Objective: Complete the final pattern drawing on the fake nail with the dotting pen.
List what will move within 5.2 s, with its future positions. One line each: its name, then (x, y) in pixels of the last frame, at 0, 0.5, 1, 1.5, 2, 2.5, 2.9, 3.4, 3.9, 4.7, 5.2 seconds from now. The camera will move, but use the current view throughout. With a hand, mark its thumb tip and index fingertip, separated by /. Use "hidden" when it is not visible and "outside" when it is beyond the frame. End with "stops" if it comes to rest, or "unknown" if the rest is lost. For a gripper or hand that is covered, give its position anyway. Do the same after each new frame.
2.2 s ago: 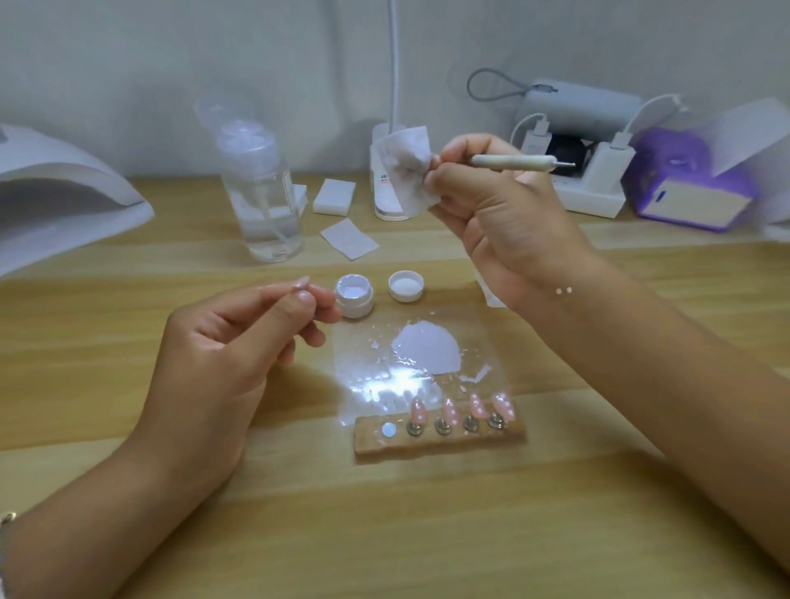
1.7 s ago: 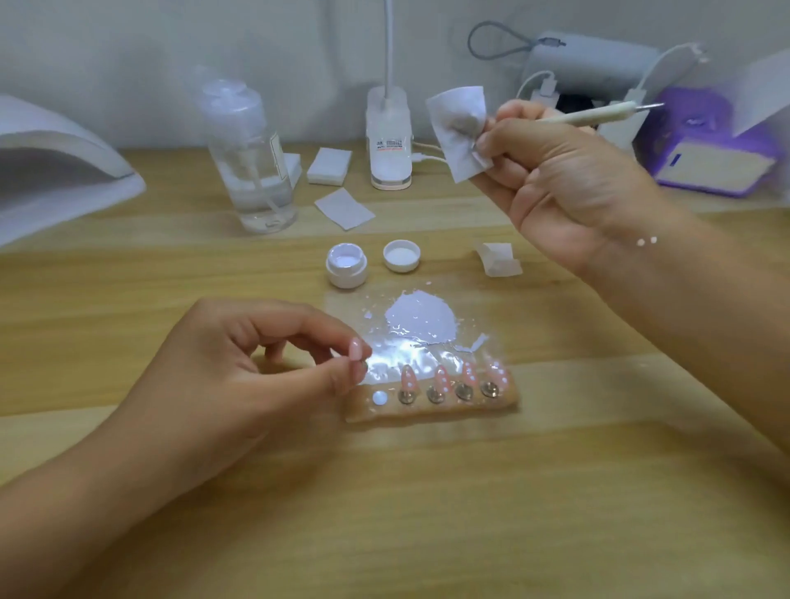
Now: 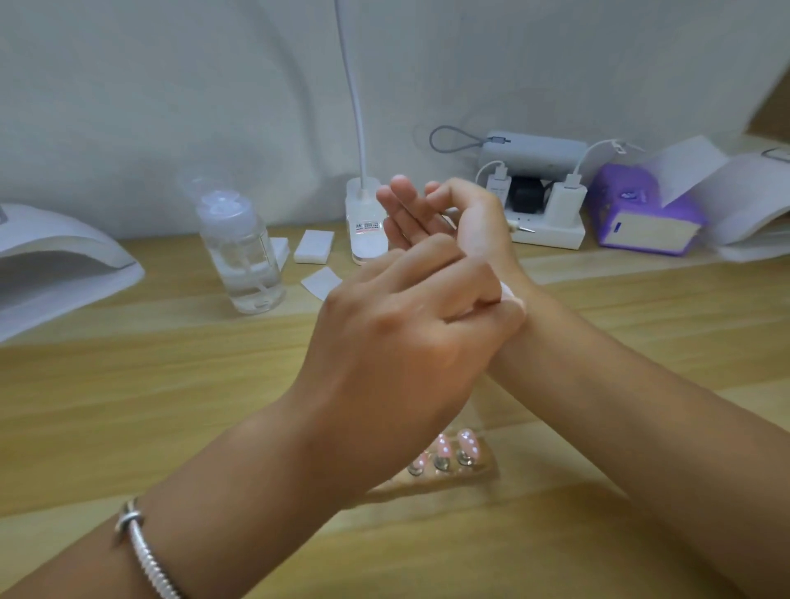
white dotting pen: hidden (508, 219) (496, 223) (467, 319) (457, 339) (458, 337) (473, 328) (516, 324) (483, 355) (482, 358) (487, 307)
stained white wipe: (510, 295) (499, 289) (485, 319) (279, 434) (229, 419) stops
pink fake nail on metal peg: hidden (360, 470) (360, 470) (360, 470) (360, 470) (360, 466) (366, 483) (386, 410) stops
left hand: (464, 296)/(482, 309) (480, 283)/(488, 289) (481, 303)/(484, 293) (271, 423)/(298, 408) (336, 502)/(346, 451) (368, 486)/(370, 481) (368, 474)/(361, 487) (396, 430)/(399, 425) (389, 423)/(396, 423) (393, 420)/(399, 420) (389, 416)/(396, 413)

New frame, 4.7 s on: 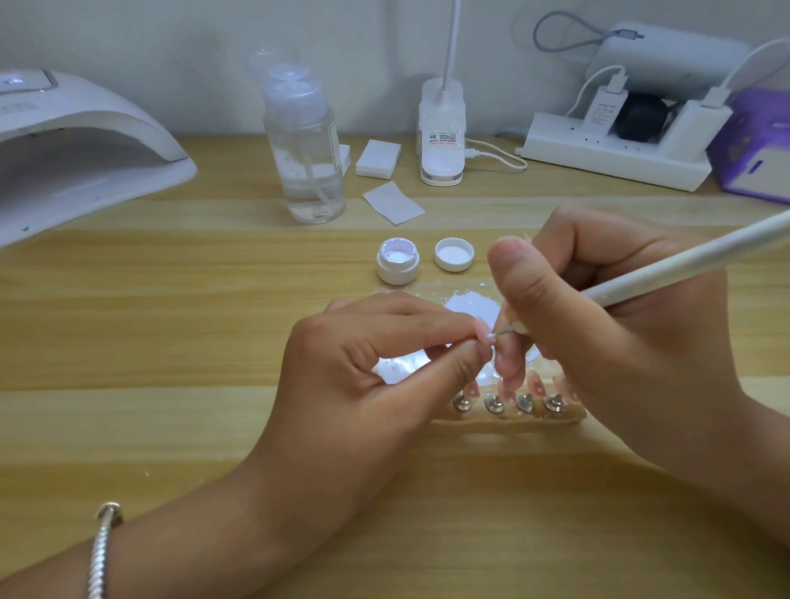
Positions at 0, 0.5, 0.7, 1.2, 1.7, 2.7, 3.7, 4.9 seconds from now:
white dotting pen: (654, 274) (650, 214) (574, 236) (653, 224) (645, 247) (649, 224) (647, 248) (673, 212)
left hand: (489, 347)/(497, 348) (486, 341)/(497, 338) (479, 340)/(491, 336) (482, 346)/(493, 338) (485, 347)/(497, 342) (484, 343)/(497, 333) (486, 343)/(500, 334) (479, 340)/(492, 329)
right hand: (501, 247)/(534, 320) (501, 208)/(538, 260) (491, 222)/(501, 295) (556, 165)/(521, 268) (492, 226)/(523, 300) (517, 190)/(533, 273) (488, 224)/(514, 301) (539, 185)/(551, 236)

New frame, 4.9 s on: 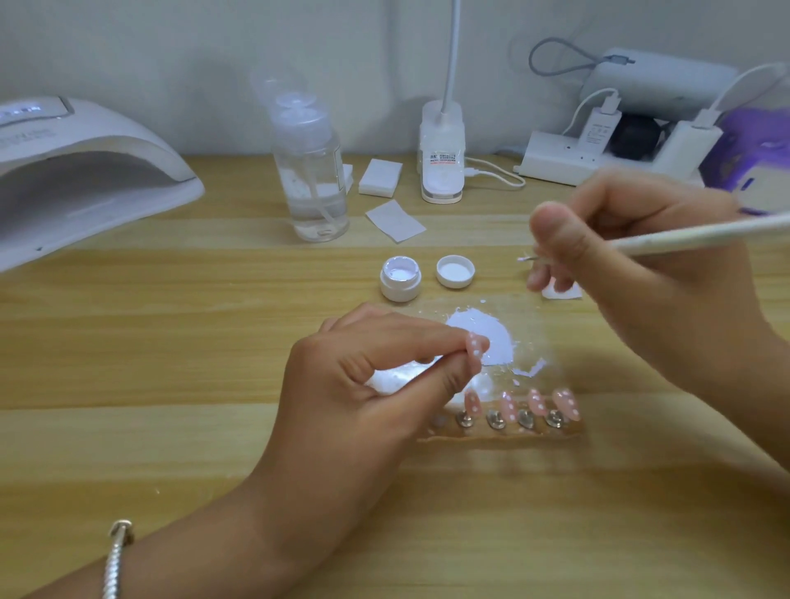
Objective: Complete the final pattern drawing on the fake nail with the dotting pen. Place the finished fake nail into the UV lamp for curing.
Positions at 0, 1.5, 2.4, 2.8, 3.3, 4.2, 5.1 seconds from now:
white dotting pen: (660, 242) (566, 359) (566, 359) (566, 359) (566, 359) (566, 359) hidden
pink fake nail on metal peg: (474, 348) (438, 406) (452, 418) (453, 425) (453, 427) (602, 345) outside
wooden holder with pink dotted nails: (494, 424) (494, 424) (509, 432) (511, 434) (512, 434) (666, 361) outside
left hand: (481, 360)/(493, 349) (465, 426)/(464, 392) (480, 455)/(460, 437) (482, 458)/(461, 436) (481, 461)/(465, 438) (635, 392)/(609, 370) outside
right hand: (536, 211)/(549, 259) (573, 303)/(541, 301) (587, 432)/(564, 407) (572, 432)/(584, 426) (564, 428)/(572, 422) outside/(767, 249) outside

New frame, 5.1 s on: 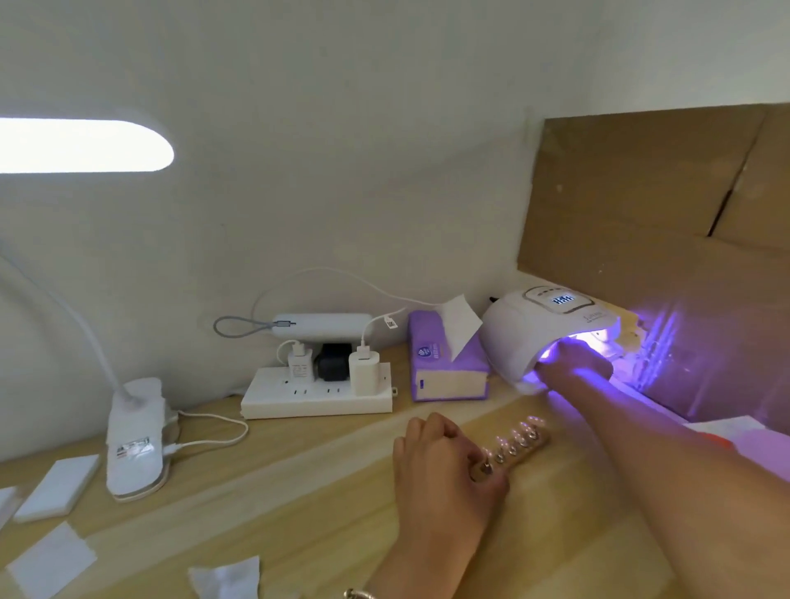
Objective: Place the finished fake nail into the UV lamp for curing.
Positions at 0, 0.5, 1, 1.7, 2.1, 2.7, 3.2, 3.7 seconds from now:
pink fake nail on metal peg: (488, 459) (486, 458) (483, 458) (470, 438) (520, 416) hidden hidden hidden
wooden holder with pink dotted nails: (510, 453) (509, 450) (506, 451) (503, 441) (556, 441) (575, 366) (560, 355) (560, 355)
left hand: (507, 461)/(489, 450) (513, 463)/(493, 452) (502, 463)/(486, 453) (470, 437)/(453, 416) (466, 446)/(451, 414) (471, 443)/(457, 421) (472, 444)/(458, 419) (478, 446)/(463, 417)
right hand: (545, 359)/(552, 362) (551, 361)/(567, 370) (582, 373)/(600, 390) (556, 405)/(553, 414) (582, 453)/(609, 446) (602, 376)/(616, 366) (630, 335)/(628, 329) (558, 300)/(540, 280)

